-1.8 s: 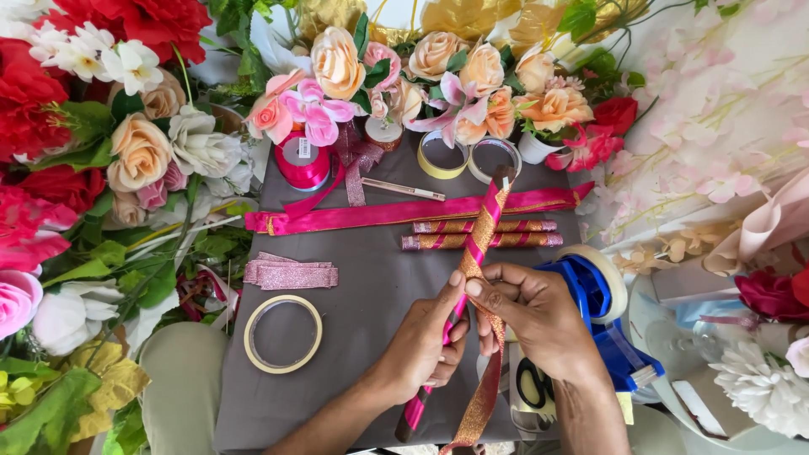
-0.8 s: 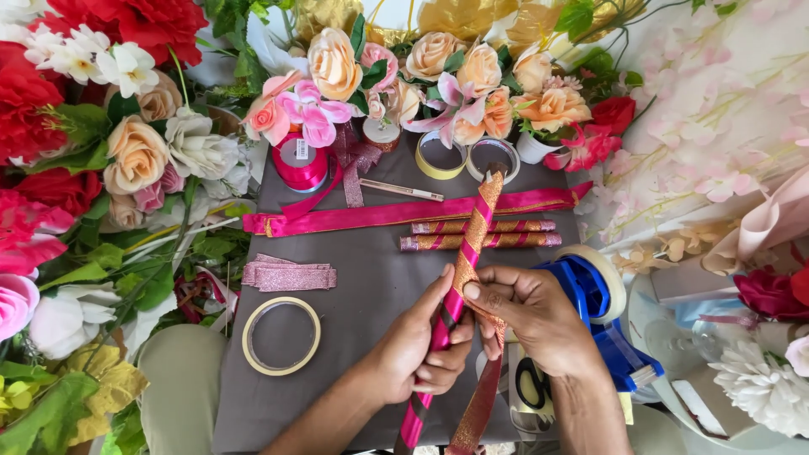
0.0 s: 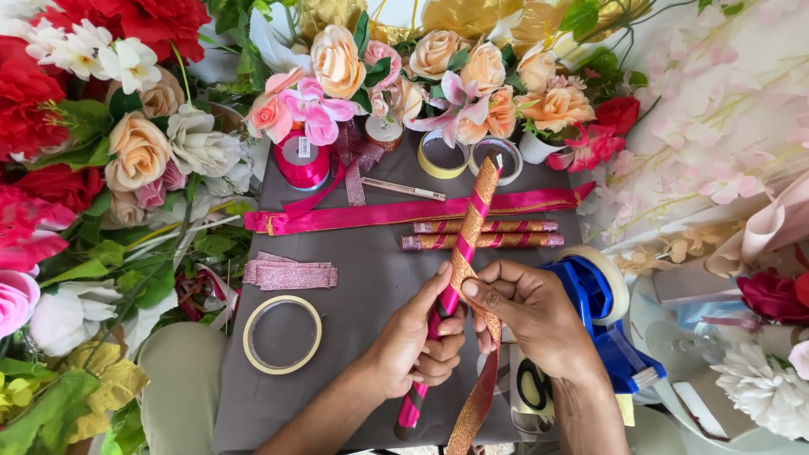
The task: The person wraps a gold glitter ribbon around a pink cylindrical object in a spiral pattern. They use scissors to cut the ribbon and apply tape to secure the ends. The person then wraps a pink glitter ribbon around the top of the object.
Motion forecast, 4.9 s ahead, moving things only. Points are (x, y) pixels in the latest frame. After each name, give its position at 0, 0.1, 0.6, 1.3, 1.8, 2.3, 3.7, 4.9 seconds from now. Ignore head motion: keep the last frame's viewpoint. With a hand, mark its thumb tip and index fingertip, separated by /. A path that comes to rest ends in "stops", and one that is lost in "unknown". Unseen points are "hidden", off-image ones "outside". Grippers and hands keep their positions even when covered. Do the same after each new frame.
long pink-wrapped stick: (450, 294) (451, 296) (456, 295) (452, 279) (458, 286) (460, 275) (459, 263) (463, 257)
gold glitter ribbon: (479, 302) (479, 303) (479, 298) (464, 279) (468, 283) (465, 268) (460, 264) (463, 261)
left hand: (444, 263)/(442, 330) (446, 265)/(442, 332) (448, 263)/(459, 336) (439, 260)/(440, 323) (447, 266)/(446, 332) (452, 267)/(455, 330) (443, 261)/(439, 323) (447, 263)/(448, 326)
right hand: (467, 290)/(469, 302) (467, 292)/(472, 302) (469, 290)/(456, 289) (464, 288)/(467, 298) (467, 293)/(454, 294) (464, 286)/(452, 282) (466, 289)/(464, 297) (465, 290)/(454, 291)

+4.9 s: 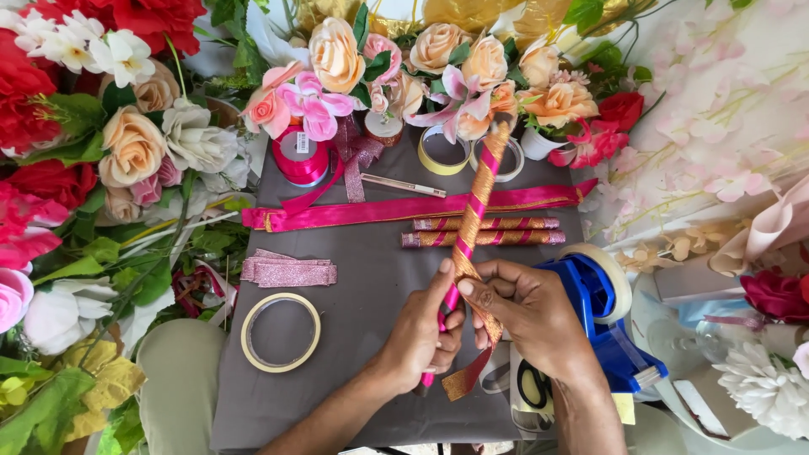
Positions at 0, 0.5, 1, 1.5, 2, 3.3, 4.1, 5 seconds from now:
long pink-wrapped stick: (463, 255) (459, 253) (467, 258) (473, 244) (462, 244) (467, 233) (486, 227) (482, 225)
gold glitter ribbon: (463, 259) (458, 258) (464, 265) (474, 239) (464, 236) (468, 230) (486, 227) (482, 226)
right hand: (465, 289)/(453, 289) (463, 289)/(468, 303) (464, 299)/(453, 305) (466, 282)/(458, 286) (463, 286)/(463, 296) (465, 286)/(467, 298) (468, 281)/(458, 280) (467, 295)/(453, 298)

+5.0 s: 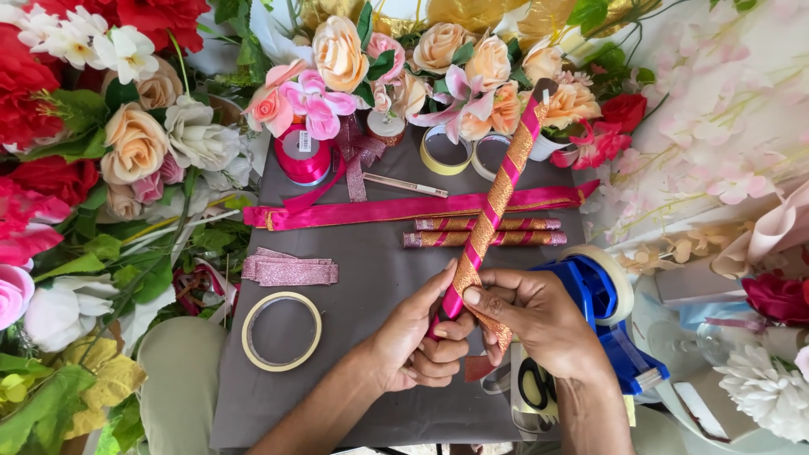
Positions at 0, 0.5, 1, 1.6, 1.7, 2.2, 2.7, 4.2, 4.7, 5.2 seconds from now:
long pink-wrapped stick: (484, 226) (488, 223) (474, 213) (486, 218) (490, 217) (492, 212) (484, 210) (499, 200) (494, 200) (479, 195)
gold glitter ribbon: (484, 227) (488, 223) (474, 216) (485, 223) (489, 223) (489, 219) (481, 216) (499, 200) (495, 200) (479, 195)
left hand: (453, 259)/(439, 331) (455, 259)/(450, 322) (442, 252)/(440, 315) (450, 259)/(441, 327) (453, 258)/(446, 327) (457, 263)/(447, 324) (448, 254)/(439, 318) (451, 259)/(439, 324) (450, 259)/(452, 324) (440, 250)/(431, 316)
right hand: (468, 297)/(454, 299) (470, 283)/(458, 281) (465, 289)/(466, 302) (466, 296)/(454, 296) (468, 295)/(458, 298) (467, 283)/(459, 283) (466, 288)/(472, 300) (464, 296)/(466, 274) (464, 287)/(456, 290) (460, 292)/(462, 300)

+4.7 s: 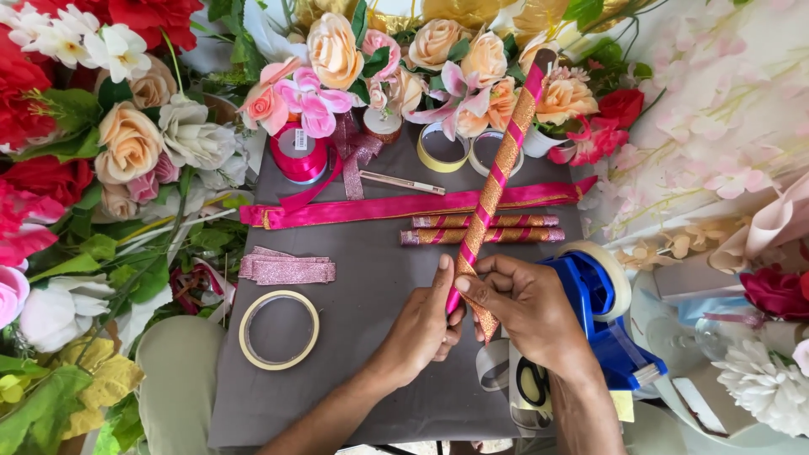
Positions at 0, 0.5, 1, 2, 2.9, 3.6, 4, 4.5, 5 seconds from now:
long pink-wrapped stick: (490, 196) (474, 192) (492, 195) (366, 173) (347, 194) (344, 239) (345, 246) stops
gold glitter ribbon: (490, 196) (474, 192) (492, 195) (372, 181) (349, 195) (344, 239) (345, 246) stops
left hand: (447, 256)/(448, 321) (436, 247)/(428, 313) (443, 256)/(445, 329) (422, 254)/(427, 260) (445, 267)/(453, 262) (441, 254)/(444, 283) (453, 273)/(443, 259) (460, 282)/(446, 261) (454, 261)/(452, 251)
right hand: (460, 283)/(453, 286) (457, 289)/(459, 297) (466, 301)/(452, 303) (506, 254)/(472, 240) (473, 262)/(469, 300) (475, 259)/(485, 299) (471, 267)/(459, 264) (481, 256)/(470, 262) (481, 260)/(474, 265)

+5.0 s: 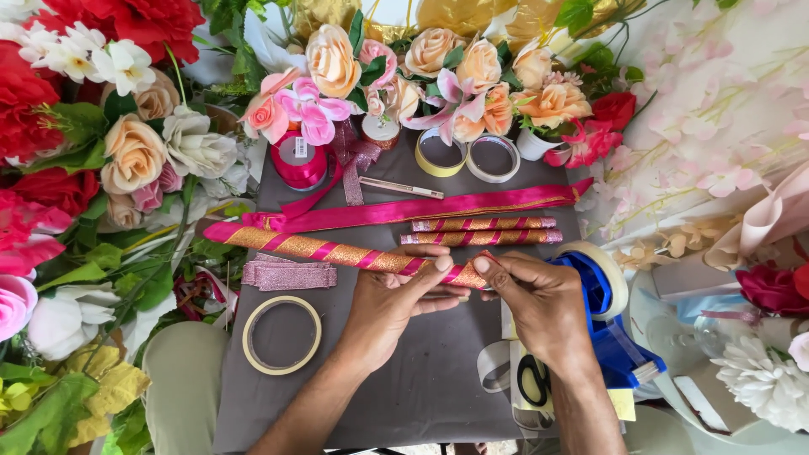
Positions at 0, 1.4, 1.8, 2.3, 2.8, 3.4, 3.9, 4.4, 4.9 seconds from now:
long pink-wrapped stick: (346, 255) (325, 272) (326, 272) (331, 277) (329, 280) stops
gold glitter ribbon: (346, 255) (332, 272) stops
left hand: (453, 264)/(452, 254) (462, 287)/(449, 267) (464, 291)/(455, 269) (458, 291)/(453, 268) (458, 291)/(451, 279) (457, 289)/(445, 278) (460, 296)/(453, 282) (465, 305)/(455, 286) (463, 306)/(454, 286)
right hand: (480, 263)/(474, 268) (469, 278)/(471, 272) (469, 278)/(471, 278) (470, 290)/(466, 280) (465, 300)/(466, 278) (470, 301)/(460, 276) (470, 308)/(463, 277) (581, 386)/(572, 368) (568, 427)/(559, 422)

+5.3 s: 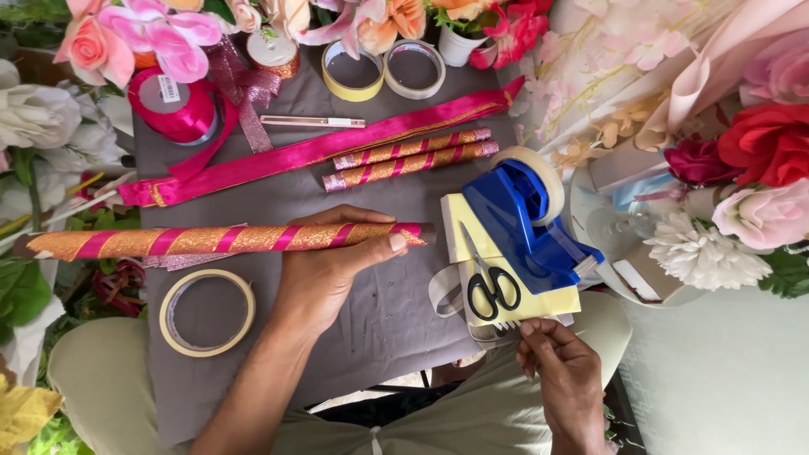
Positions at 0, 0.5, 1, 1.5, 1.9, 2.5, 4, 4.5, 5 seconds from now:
long pink-wrapped stick: (227, 240) (241, 236) (252, 232) (253, 231) (255, 228) (263, 229) (91, 433) (172, 446) (210, 411)
gold glitter ribbon: (240, 240) (251, 235) (261, 233) (262, 232) (265, 230) (270, 229) (91, 433) (172, 446) (210, 411)
pink glitter ribbon strip: (192, 259) (192, 259) (192, 259) (192, 259) (192, 259) (192, 259) (192, 259) (185, 242) (177, 239)
small piece of clear tape: (516, 325) (494, 304) (426, 244) (422, 241) (423, 239) (421, 243) hidden hidden hidden
left hand: (404, 242)/(391, 225) (409, 243)/(398, 225) (412, 244)/(403, 225) (414, 243)/(405, 228) (413, 248)/(406, 228) (413, 254)/(407, 228) (24, 326)/(87, 367) (152, 367)/(192, 407) (175, 319)/(242, 341)
right hand: (528, 327)/(521, 329) (508, 315)/(504, 307) (434, 254)/(438, 253) (427, 257)/(438, 250) (433, 249)/(435, 231) (431, 249)/(425, 242) (248, 288)/(247, 266) (204, 253)/(197, 238) (199, 236)/(203, 231)

